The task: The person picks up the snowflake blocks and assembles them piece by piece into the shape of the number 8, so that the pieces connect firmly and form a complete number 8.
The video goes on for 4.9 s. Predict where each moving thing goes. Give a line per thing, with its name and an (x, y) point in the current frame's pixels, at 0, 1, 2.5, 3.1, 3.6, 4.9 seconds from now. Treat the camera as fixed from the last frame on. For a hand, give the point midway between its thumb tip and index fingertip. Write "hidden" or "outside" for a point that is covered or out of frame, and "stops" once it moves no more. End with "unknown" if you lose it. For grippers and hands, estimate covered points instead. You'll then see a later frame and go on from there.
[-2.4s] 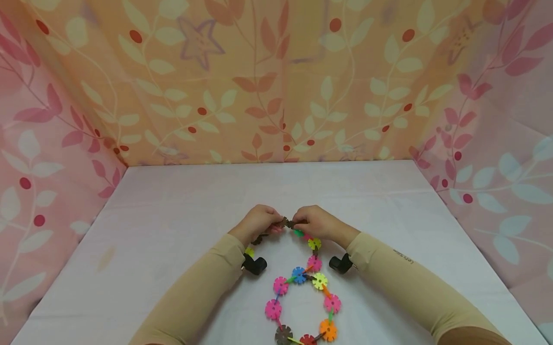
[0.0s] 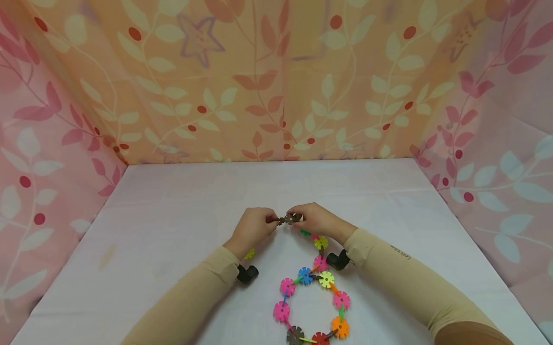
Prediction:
multicolored snowflake block assembly: (315, 279) (313, 281) (321, 261) (323, 268) (318, 270) (314, 273)
brown snowflake block: (280, 220) (281, 222) (333, 205) (313, 209) (302, 207) (302, 207)
brown snowflake block: hidden hidden (267, 227) (288, 214) (292, 206) (291, 209)
left hand: (276, 226) (279, 224) (265, 231) (286, 217) (289, 207) (289, 217)
right hand: (288, 223) (286, 225) (337, 215) (314, 215) (303, 211) (297, 212)

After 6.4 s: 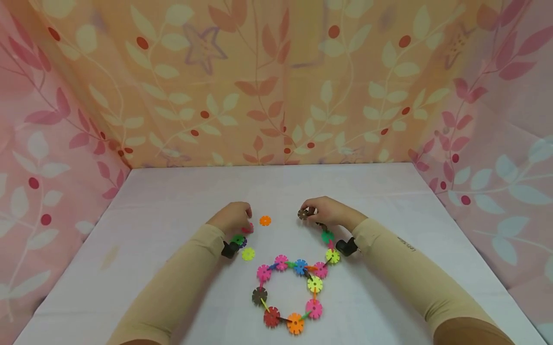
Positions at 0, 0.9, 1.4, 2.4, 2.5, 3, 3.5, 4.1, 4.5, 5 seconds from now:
brown snowflake block: (303, 214) (301, 211) (301, 210) (300, 209) (301, 209) (309, 210) (315, 211) hidden hidden hidden
pink snowflake block: (247, 228) (286, 213) (292, 210) (292, 208) (293, 208) (300, 212) (306, 210) stops
orange snowflake block: (265, 220) hidden hidden hidden hidden (267, 219) (275, 220) (293, 212) stops
left hand: (249, 226) (282, 217) (288, 215) (290, 215) (290, 215) (267, 220) (275, 218) (290, 212) stops

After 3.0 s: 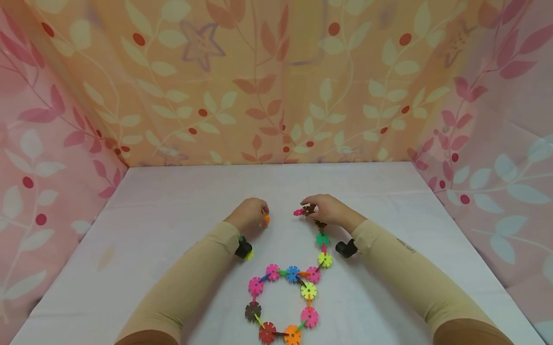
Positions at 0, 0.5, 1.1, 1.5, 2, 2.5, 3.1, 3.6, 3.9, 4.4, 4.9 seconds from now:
brown snowflake block: (321, 223) (325, 226) (324, 225) (325, 224) (325, 223) (324, 225) (332, 227) (341, 235) (340, 235) (339, 234) (337, 231)
pink snowflake block: (299, 212) (305, 209) (303, 210) (303, 211) (303, 209) (303, 207) (311, 209) (322, 215) (321, 216) (318, 214) (317, 212)
orange snowflake block: (266, 218) (274, 220) (292, 212) (295, 213) (295, 211) (295, 208) (302, 209) (313, 216) (312, 217) (310, 215) (309, 212)
yellow snowflake block: (249, 256) (249, 256) (249, 256) (249, 256) (249, 256) (249, 256) (249, 256) (249, 256) (250, 252) (280, 216) (299, 213)
left hand: (266, 220) (274, 217) (290, 212) (292, 212) (293, 210) (284, 250) (280, 274) (262, 248) (246, 255) (278, 222) (295, 217)

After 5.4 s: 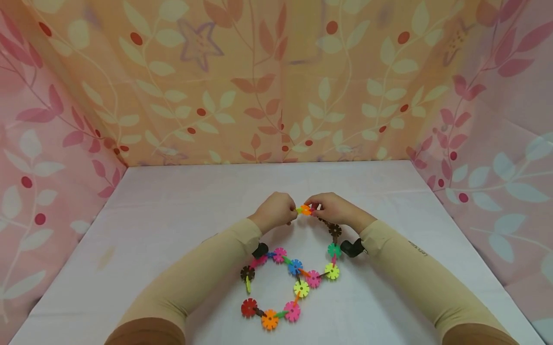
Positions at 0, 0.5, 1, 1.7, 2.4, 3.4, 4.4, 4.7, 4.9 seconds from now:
light green snowflake block: hidden hidden hidden (234, 241) (256, 225) (297, 215) (297, 217) (299, 213) (300, 213)
left hand: (292, 218) (292, 219) (292, 221) (238, 241) (254, 225) (293, 215) (292, 217) (258, 226) (237, 243)

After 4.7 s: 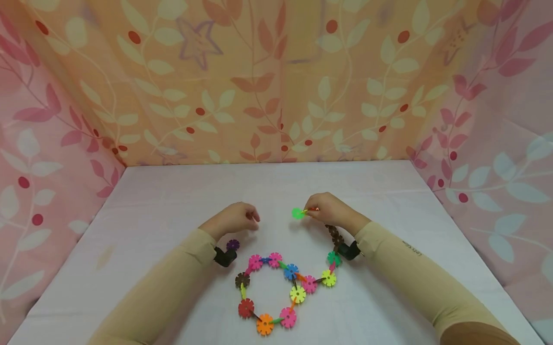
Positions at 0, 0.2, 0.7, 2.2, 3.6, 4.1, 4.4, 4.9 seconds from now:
multicolored snowflake block assembly: (300, 279) (300, 279) (299, 279) (299, 280) (297, 281) (296, 281) (295, 284) (290, 286)
light green snowflake block: (298, 214) (300, 213) (299, 218) (302, 206) (305, 202) stops
purple snowflake block: (232, 244) (232, 245) (247, 232) (294, 208) (297, 202) stops
left hand: (257, 227) (236, 243) (251, 230) (290, 214) (293, 208) stops

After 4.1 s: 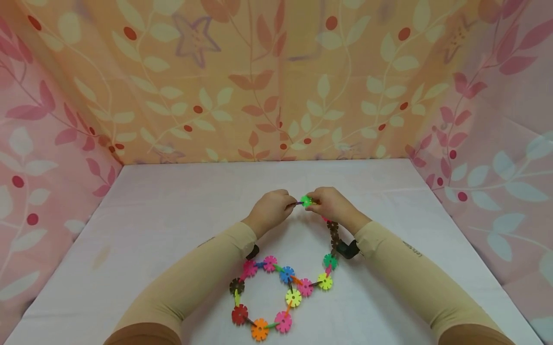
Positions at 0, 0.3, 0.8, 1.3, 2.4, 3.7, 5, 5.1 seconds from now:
multicolored snowflake block assembly: (296, 281) (294, 284) (289, 286) (288, 286) (277, 269) (280, 268) (280, 259) (280, 259)
brown snowflake block: (334, 241) (333, 245) (332, 248) (331, 248) (333, 279) stops
brown snowflake block: (333, 226) (332, 228) (331, 231) (331, 231) (334, 258) stops
pink snowflake block: (328, 220) (325, 220) (325, 223) (325, 225) (328, 250) (328, 255) hidden hidden
light green snowflake block: (307, 201) (306, 203) (306, 202) (305, 206) (302, 237) hidden hidden hidden
purple snowflake block: (298, 203) (298, 203) (298, 203) (296, 209) (294, 246) stops
left hand: (295, 206) (293, 206) (294, 207) (292, 216) (279, 238) (276, 259) (277, 250) (277, 250)
right hand: (304, 206) (303, 207) (303, 209) (303, 212) (302, 242) (290, 253) stops

